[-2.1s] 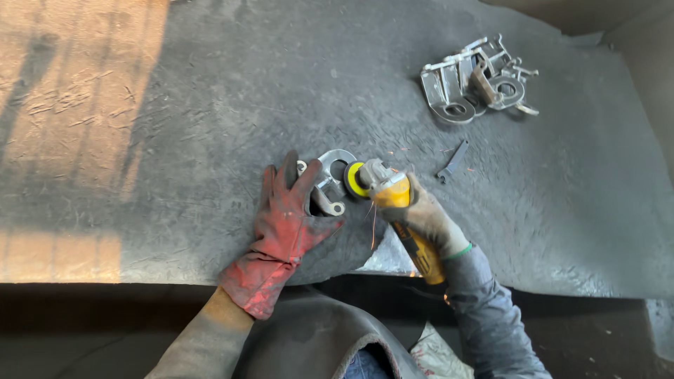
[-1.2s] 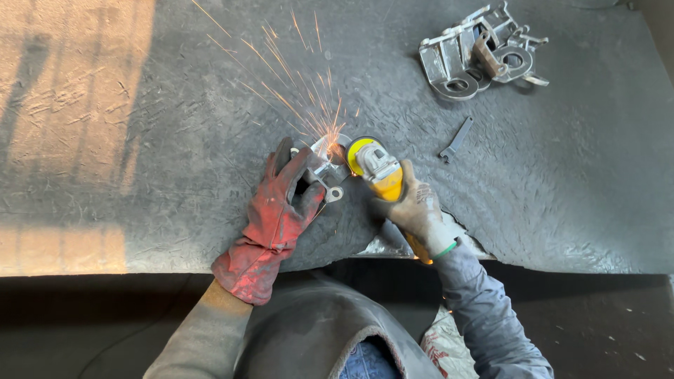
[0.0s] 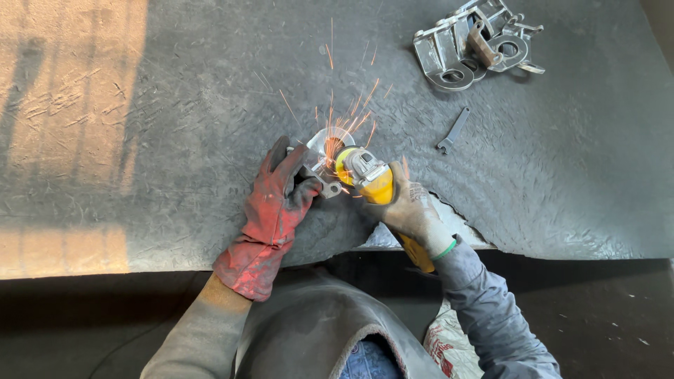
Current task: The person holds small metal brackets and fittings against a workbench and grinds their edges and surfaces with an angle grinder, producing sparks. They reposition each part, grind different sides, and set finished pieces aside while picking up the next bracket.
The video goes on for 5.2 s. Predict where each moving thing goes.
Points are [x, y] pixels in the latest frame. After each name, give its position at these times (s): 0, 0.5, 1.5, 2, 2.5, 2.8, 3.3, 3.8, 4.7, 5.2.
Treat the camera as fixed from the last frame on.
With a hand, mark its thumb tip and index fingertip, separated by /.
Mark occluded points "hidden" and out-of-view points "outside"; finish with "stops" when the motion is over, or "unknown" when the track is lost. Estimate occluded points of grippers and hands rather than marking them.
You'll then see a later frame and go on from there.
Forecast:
yellow angle grinder: [382, 195] [390, 173] [352, 148] [363, 157] [372, 169] [364, 173] [368, 172] [416, 204] [467, 203] [480, 183]
bent metal bracket with round hole: [325, 160] [323, 159] [311, 160] [314, 160] [318, 162] [315, 164] [318, 163] [320, 175] [340, 164] [354, 171]
left hand: [323, 186]/[304, 142] [321, 186]/[303, 145] [317, 180]/[302, 142] [317, 185]/[301, 144] [319, 190]/[305, 150] [320, 187]/[305, 146] [320, 191]/[306, 150] [317, 215]/[283, 164] [344, 218]/[330, 169] [390, 218]/[391, 206]
right hand: [366, 203]/[390, 164] [373, 183]/[396, 148] [332, 159]/[356, 121] [345, 162]/[368, 136] [355, 177]/[378, 150] [348, 182]/[369, 153] [355, 182]/[368, 145] [398, 200]/[414, 176] [484, 195]/[454, 195] [469, 183]/[441, 183]

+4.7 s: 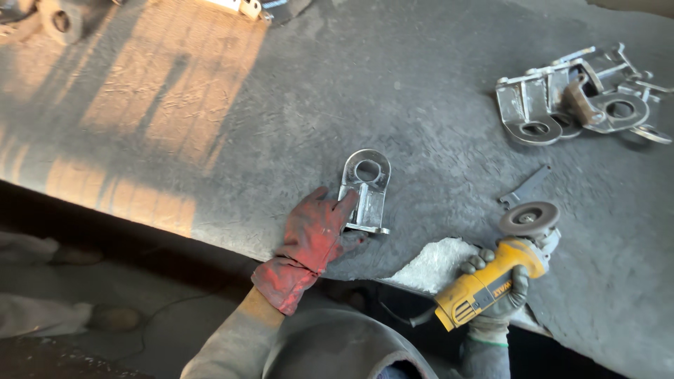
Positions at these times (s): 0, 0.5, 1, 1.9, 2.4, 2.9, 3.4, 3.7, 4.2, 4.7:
yellow angle grinder: [503, 270] [525, 251] [522, 245] [520, 255] [486, 254] [448, 253] [405, 252] [383, 243] [400, 232] [393, 241]
bent metal bracket with round hole: [364, 192] [374, 201] [374, 202] [372, 203] [361, 196] [340, 184] [332, 189] [329, 185] [333, 186] [335, 183]
left hand: [356, 244]/[353, 194] [400, 257]/[404, 246] [391, 260]/[408, 232] [371, 266]/[354, 226] [356, 183]/[341, 148] [319, 155]/[307, 149] [327, 173]/[308, 128] [325, 168]/[309, 125] [330, 167]/[312, 122] [332, 167]/[315, 121]
right hand: [526, 266]/[490, 256] [510, 247]/[479, 239] [508, 245]/[477, 236] [512, 258]/[485, 246] unknown

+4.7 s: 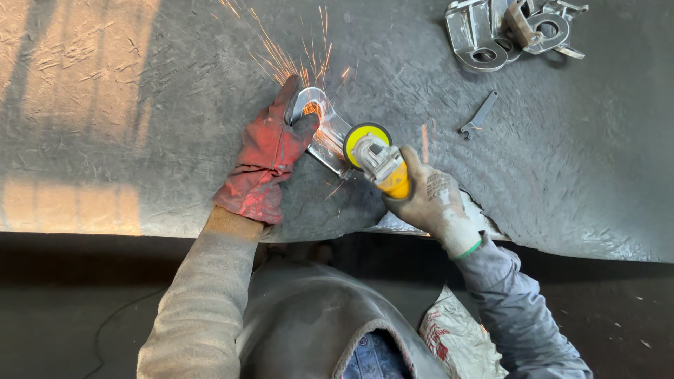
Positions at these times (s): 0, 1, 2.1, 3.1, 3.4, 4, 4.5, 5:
yellow angle grinder: [394, 182] [395, 183] [418, 186] [419, 175] [419, 170] [402, 192] [444, 320] outside
bent metal bracket with round hole: [324, 131] [325, 131] [320, 148] [319, 146] [319, 148] [306, 144] [320, 165] [327, 208]
left hand: [325, 111]/[297, 56] [327, 110]/[298, 55] [301, 144]/[287, 117] [301, 142]/[287, 114] [299, 140]/[286, 112] [290, 135]/[280, 111] [289, 167]/[281, 147] [295, 210]/[303, 198]
right hand: [386, 190]/[402, 150] [384, 191]/[402, 151] [396, 198]/[396, 167] [396, 187]/[392, 157] [398, 183]/[397, 156] [377, 195]/[382, 164] [443, 314]/[448, 288] outside/[434, 361]

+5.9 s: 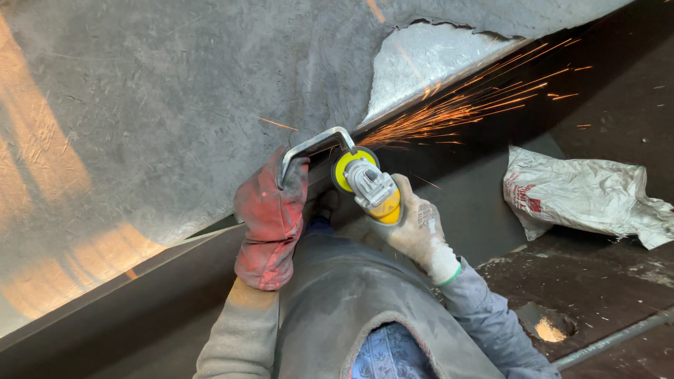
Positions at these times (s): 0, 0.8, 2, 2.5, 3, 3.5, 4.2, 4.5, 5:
yellow angle grinder: [381, 204] [388, 203] [385, 186] [385, 188] hidden hidden [400, 174] [404, 180] [392, 173]
bent metal bracket with round hole: [314, 145] [310, 121] [298, 118] [296, 116] [296, 103] [299, 69] [311, 122] [312, 117] [311, 107]
left hand: [304, 162]/[293, 156] [288, 157]/[282, 147] [269, 122]/[246, 100] [274, 114]/[245, 84] [284, 150]/[283, 102] [279, 94]/[275, 74] [297, 136]/[288, 123] [292, 134]/[286, 130] [285, 135]/[286, 124]
right hand: [367, 217]/[385, 176] [371, 216]/[391, 177] [366, 198]/[387, 158] [367, 197]/[391, 160] [472, 201]/[481, 185] [474, 205]/[489, 186] [377, 191]/[401, 140] [379, 193]/[403, 147] [368, 187]/[390, 142]

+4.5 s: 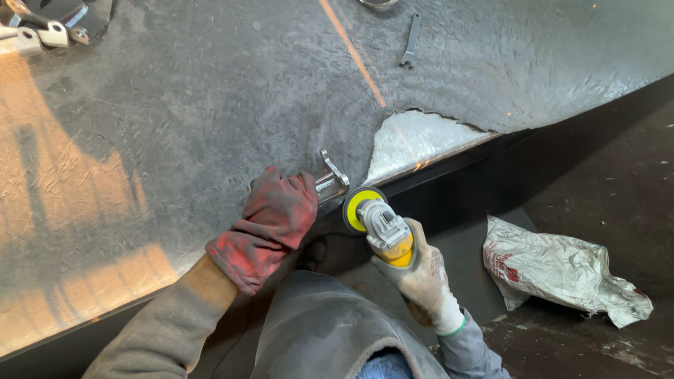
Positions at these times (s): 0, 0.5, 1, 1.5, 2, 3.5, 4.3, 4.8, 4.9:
yellow angle grinder: [395, 247] [384, 240] [382, 234] [436, 252] [456, 254] [447, 241] [385, 166] stops
bent metal bracket with round hole: [319, 184] [320, 177] [318, 174] [304, 122] [288, 111] [338, 161] [321, 159] stops
left hand: [300, 197]/[295, 194] [293, 197]/[296, 188] [292, 194]/[302, 176] [289, 162]/[277, 139] [333, 152]/[304, 135] [312, 174]/[320, 150] [311, 165]/[318, 138] stops
right hand: [371, 257]/[395, 218] [362, 251]/[384, 213] [362, 246]/[381, 209] [418, 250]/[436, 226] [441, 254]/[460, 229] [426, 240]/[448, 212] [364, 179]/[394, 137] [360, 177]/[391, 136] [358, 179]/[389, 136]

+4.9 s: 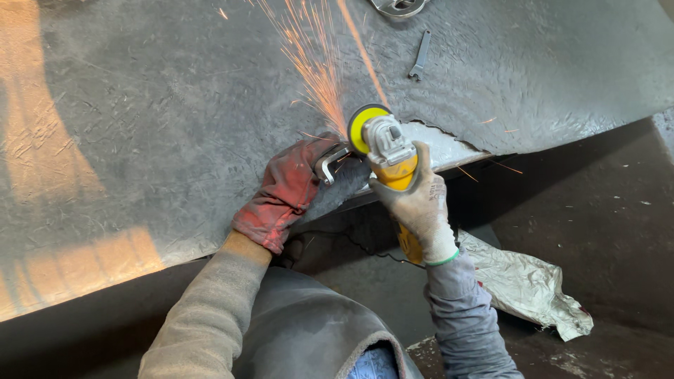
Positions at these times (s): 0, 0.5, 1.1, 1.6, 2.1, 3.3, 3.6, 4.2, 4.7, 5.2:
yellow angle grinder: [396, 172] [395, 173] [370, 174] [366, 166] [369, 179] [405, 203] [406, 202] [402, 188] [414, 193] [437, 251]
bent metal bracket with round hole: [334, 158] [332, 158] [325, 175] [324, 173] [321, 171] [347, 154] [346, 153] [336, 158] [339, 152] [332, 131]
left hand: [322, 162]/[334, 139] [323, 164]/[330, 140] [324, 165]/[328, 138] [325, 164]/[329, 136] [321, 171]/[326, 142] [318, 180]/[332, 148] [322, 173]/[334, 143] [327, 169]/[339, 140] [322, 172]/[329, 145] [319, 108]/[312, 88]
right hand: [370, 182]/[405, 144] [370, 183]/[404, 145] [348, 190]/[370, 136] [350, 187]/[362, 133] [351, 194]/[372, 147] [396, 190]/[410, 172] [396, 192]/[414, 172] [383, 190]/[413, 163] [396, 190]/[430, 165] [432, 243]/[447, 228]

